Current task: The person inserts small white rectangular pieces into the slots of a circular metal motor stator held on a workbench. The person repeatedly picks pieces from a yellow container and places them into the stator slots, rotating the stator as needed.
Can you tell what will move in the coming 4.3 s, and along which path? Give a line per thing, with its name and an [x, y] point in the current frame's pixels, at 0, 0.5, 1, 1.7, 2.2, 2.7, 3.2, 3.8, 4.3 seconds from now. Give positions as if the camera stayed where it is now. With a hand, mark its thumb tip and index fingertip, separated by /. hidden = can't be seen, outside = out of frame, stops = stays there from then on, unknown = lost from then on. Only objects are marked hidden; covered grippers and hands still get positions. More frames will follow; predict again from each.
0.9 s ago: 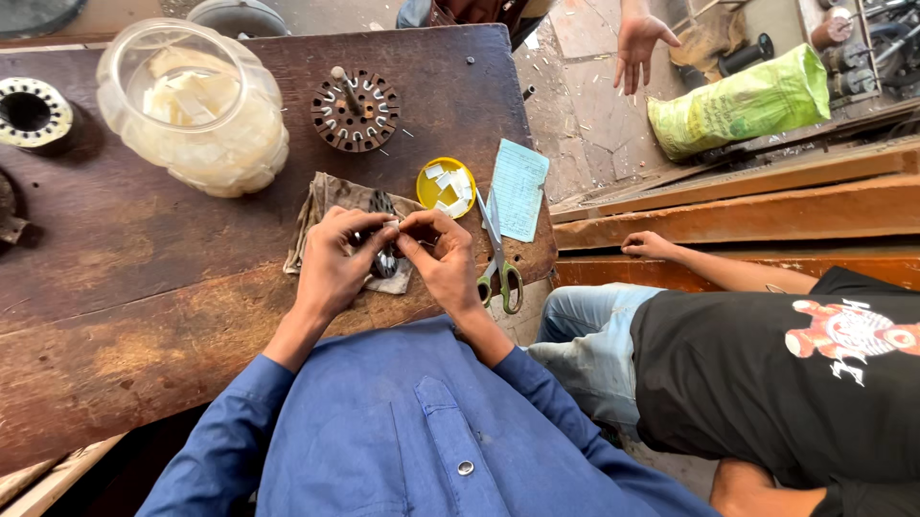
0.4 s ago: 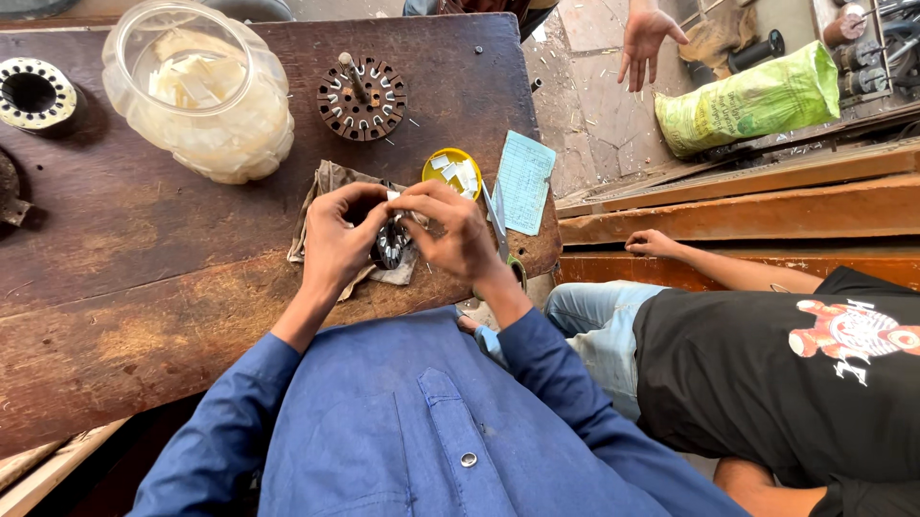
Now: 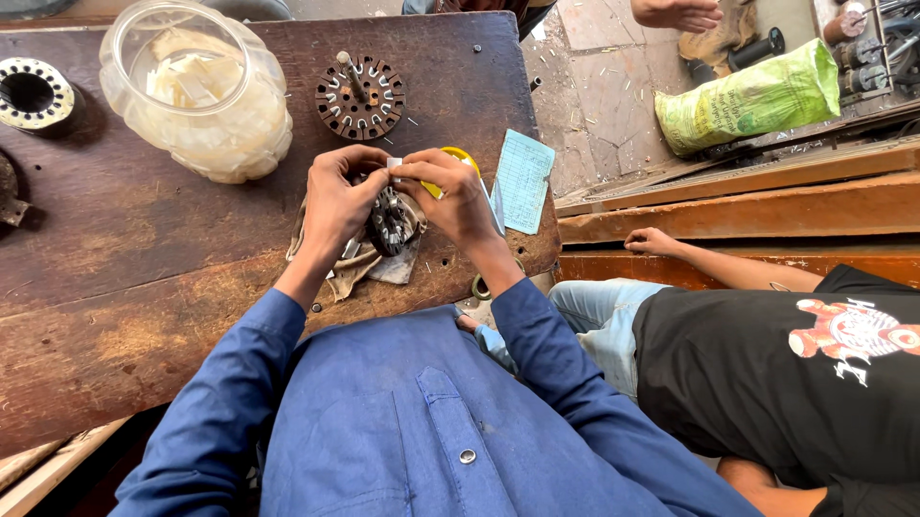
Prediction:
small white rectangular insulation piece: [394, 165] [399, 183] [393, 192] [397, 207] [385, 207] [380, 205] [378, 215] stops
left hand: [383, 171]/[387, 161] [391, 191]/[396, 174] [387, 195]/[386, 190] [395, 246]/[368, 167] [392, 285]/[364, 187] [397, 275]/[360, 174] [371, 218]/[359, 198] [368, 204]/[365, 202] [345, 195]/[355, 202]
right hand: [401, 186]/[395, 170] [403, 199]/[401, 188] [403, 209]/[400, 197] [402, 211]/[402, 207] [391, 209]/[395, 205] [383, 217]/[385, 210] [380, 228]/[382, 219] stops

